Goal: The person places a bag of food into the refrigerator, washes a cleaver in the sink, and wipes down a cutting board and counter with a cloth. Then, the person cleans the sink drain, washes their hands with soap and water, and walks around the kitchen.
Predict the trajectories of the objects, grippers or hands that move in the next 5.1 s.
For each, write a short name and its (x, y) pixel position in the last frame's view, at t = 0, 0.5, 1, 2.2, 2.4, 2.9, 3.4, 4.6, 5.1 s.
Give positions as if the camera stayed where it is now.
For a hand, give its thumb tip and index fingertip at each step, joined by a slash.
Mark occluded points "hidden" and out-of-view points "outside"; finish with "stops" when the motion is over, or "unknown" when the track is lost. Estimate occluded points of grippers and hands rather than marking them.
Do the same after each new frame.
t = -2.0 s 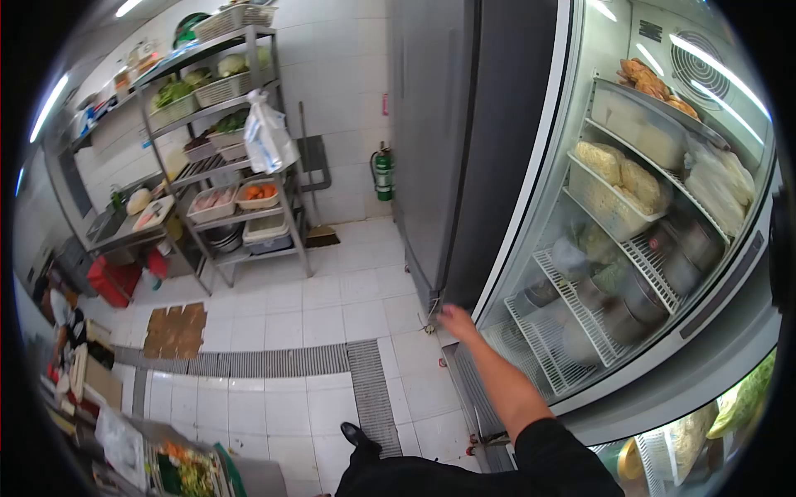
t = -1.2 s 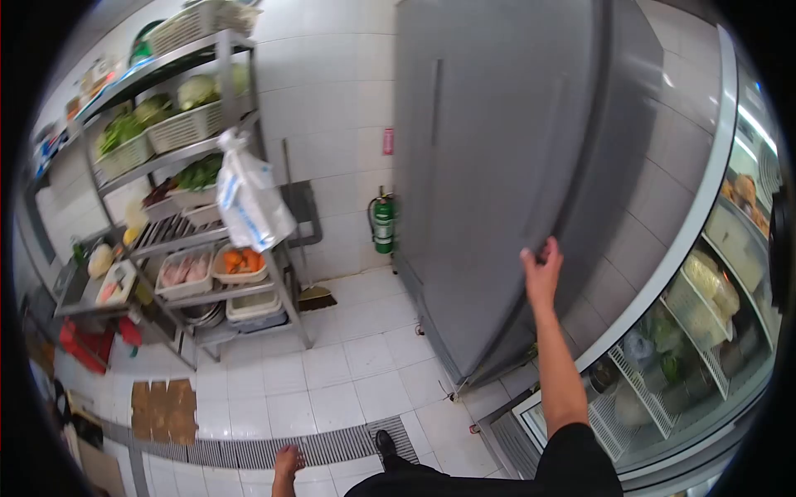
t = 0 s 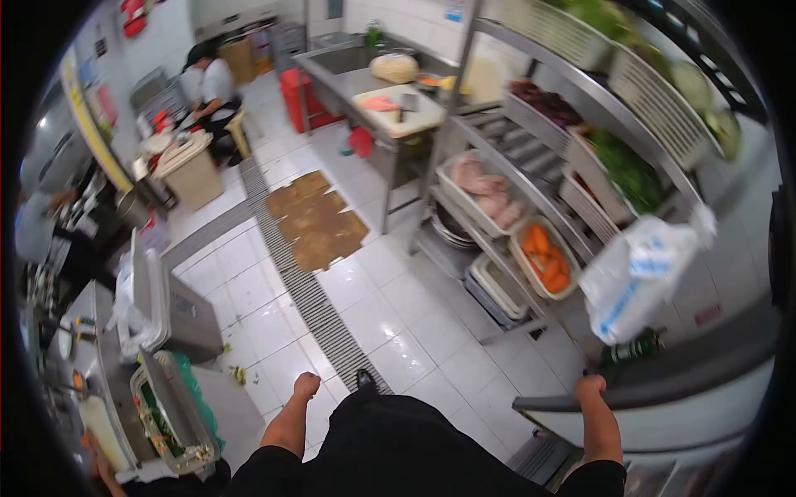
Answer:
gray refrigerator door: (678, 400) hidden hidden hidden hidden hidden (719, 390) stops
plastic bag of yellow noodles: (394, 67) (394, 67) (394, 67) (391, 74) (393, 78) (351, 65) (283, 100) (423, 448) (640, 493)
left hand: (317, 376)/(318, 380) (297, 333)/(298, 337) (291, 250)/(292, 256) (262, 170)/(263, 177) (270, 165)/(272, 172) (269, 158)/(269, 166) (317, 240)/(322, 245) (436, 404)/(435, 416) (619, 464)/(606, 487)
right hand: (577, 391)/(582, 387) (439, 344)/(441, 350) (369, 157)/(371, 159) (396, 66)/(401, 66) (401, 68)/(405, 67) (358, 54)/(364, 54) (281, 81)/(284, 81) (406, 466)/(405, 463) (660, 490)/outside

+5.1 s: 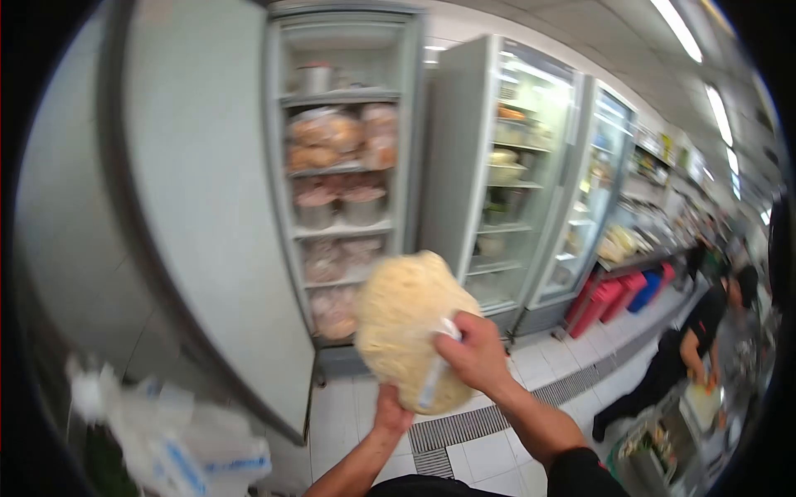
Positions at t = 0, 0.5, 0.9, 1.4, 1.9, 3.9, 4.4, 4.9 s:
gray refrigerator door: (209, 217) (209, 217) (209, 217) (209, 217) hidden hidden (359, 209) (425, 234)
plastic bag of yellow noodles: (417, 333) (445, 202) (382, 123) (372, 78) (388, 82) (424, 84) hidden hidden
left hand: (388, 374)/(400, 355) (392, 264)/(393, 252) (359, 144)/(369, 140) (376, 72)/(355, 55) (367, 61)/(366, 52) unknown
right hand: (437, 333)/(442, 332) (419, 212)/(428, 214) (398, 109)/(402, 113) (379, 40)/(387, 40) (375, 66)/(384, 59) unknown

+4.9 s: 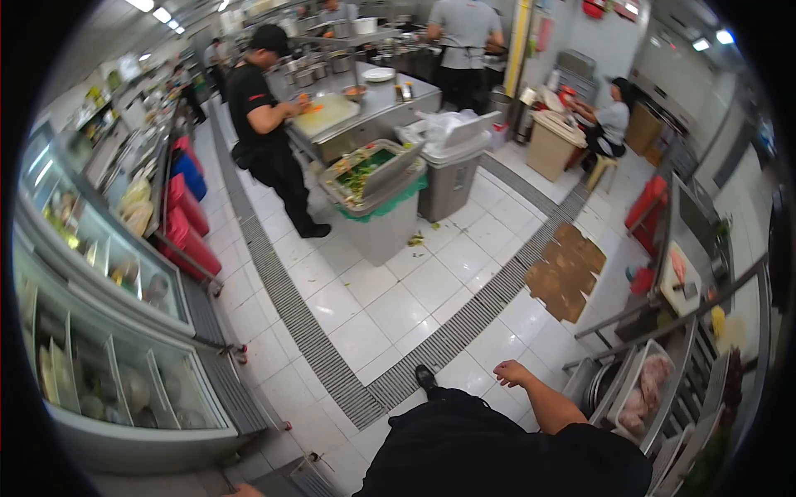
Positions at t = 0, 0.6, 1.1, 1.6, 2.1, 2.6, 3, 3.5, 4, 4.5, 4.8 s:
cleaver with brown handle: hidden (687, 289) (687, 289) (687, 289) (687, 287) (703, 278) (698, 244) (694, 224) (701, 220) (696, 229) (695, 229)
left hand: (231, 476)/(214, 481) (464, 331)/(458, 328) (477, 312)/(474, 311) (570, 185)/(566, 188) (584, 189)/(579, 191) (595, 195)/(592, 198) (670, 184)/(669, 186) (696, 212)/(700, 212) (714, 238)/(717, 241) (696, 232)/(694, 235) (691, 226)/(694, 228)
right hand: (494, 367)/(495, 369) (577, 371)/(574, 374) (598, 337)/(598, 338) (660, 279)/(658, 282) (680, 284)/(681, 292) (694, 273)/(693, 278) (690, 239)/(690, 243) (689, 218)/(687, 224) (696, 214)/(695, 218) (697, 225)/(697, 230) (711, 224)/(708, 224)

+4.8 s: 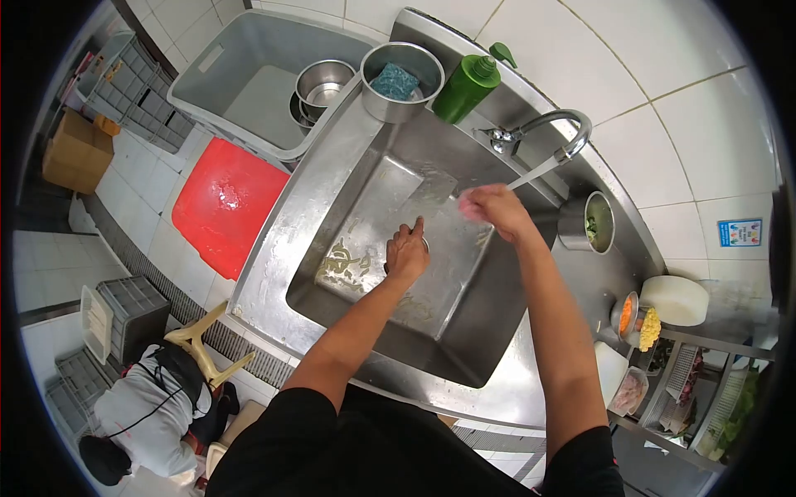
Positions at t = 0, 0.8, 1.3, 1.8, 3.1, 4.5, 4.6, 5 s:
cleaver with brown handle: (419, 211) (435, 204) (452, 186) (464, 198) (487, 304) (627, 317) stops
pink cloth: (581, 412) (581, 412) (581, 412) (581, 412) (581, 412) (581, 412) (582, 411) (598, 407)
left hand: (421, 243)/(417, 213) (447, 210)/(444, 214) (469, 189)/(466, 195) (459, 177)/(461, 181) (495, 334)/(493, 333) (548, 360)/(551, 346) stops
right hand: (477, 184)/(468, 191) (491, 157)/(487, 171) (465, 233)/(480, 226) (477, 234)/(493, 239) (489, 354)/(497, 344) (629, 383)/(631, 379) (609, 404)/(614, 398) (621, 414)/(619, 410)

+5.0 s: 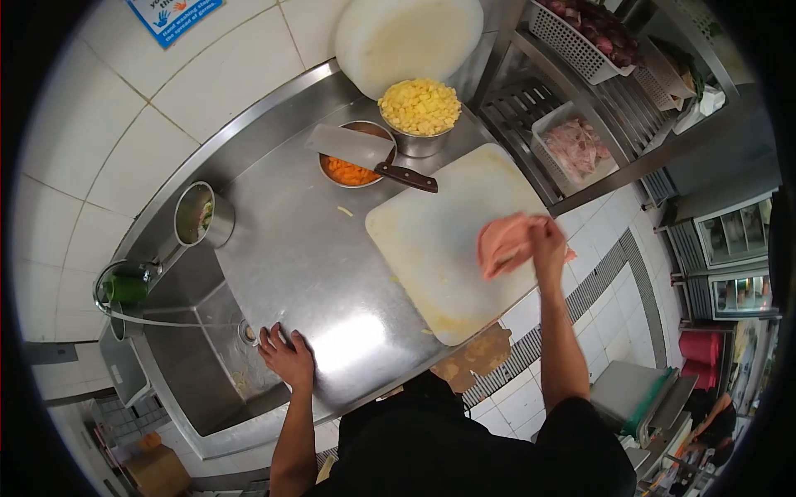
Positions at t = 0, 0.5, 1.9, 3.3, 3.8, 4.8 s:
pink cloth: (510, 244) (485, 176) (202, 320) (264, 250) (404, 321) (445, 267)
left hand: (294, 331)/(275, 323) (293, 330)/(274, 323) (298, 337)/(270, 325) (292, 269)/(281, 248) (436, 350)/(436, 341) (480, 287)/(476, 276)
right hand: (535, 221)/(529, 219) (470, 183)/(482, 168) (203, 324)/(193, 310) (402, 412)/(407, 404) (488, 445)/(485, 445) (498, 459)/(494, 458)

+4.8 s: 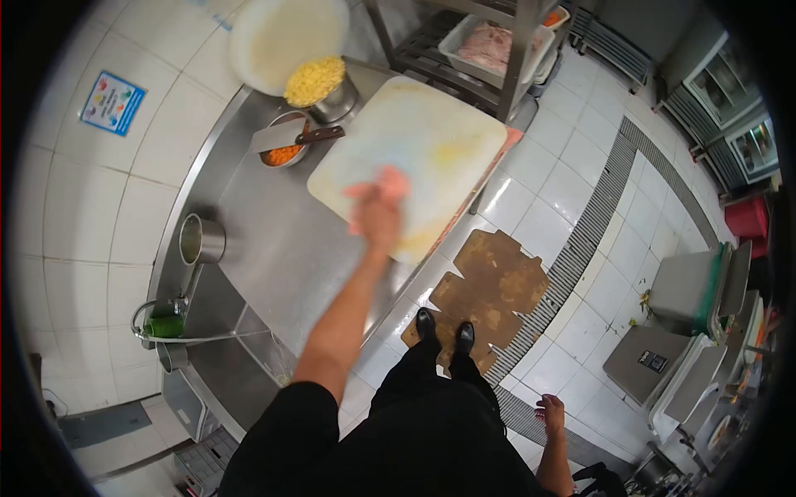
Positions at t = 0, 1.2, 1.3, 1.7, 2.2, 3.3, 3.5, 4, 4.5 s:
pink cloth: (381, 193) (526, 97) (522, 83) (316, 177) (538, 72) (537, 114) (545, 105) (346, 373) (357, 263)
left hand: (407, 192)/(403, 185) (512, 94)/(505, 81) (510, 81)/(500, 72) (319, 161)/(318, 171) (514, 65)/(509, 63) (542, 82)/(542, 83) (537, 90)/(532, 87) (349, 365)/(346, 368) (391, 250)/(375, 246)
right hand: (544, 393)/(541, 393) (601, 263)/(598, 266) (605, 237)/(601, 241) (595, 258)/(592, 263) (599, 238)/(596, 241) (594, 192)/(590, 197) (598, 234)/(595, 239) (580, 233)/(576, 236) (565, 217)/(563, 221)

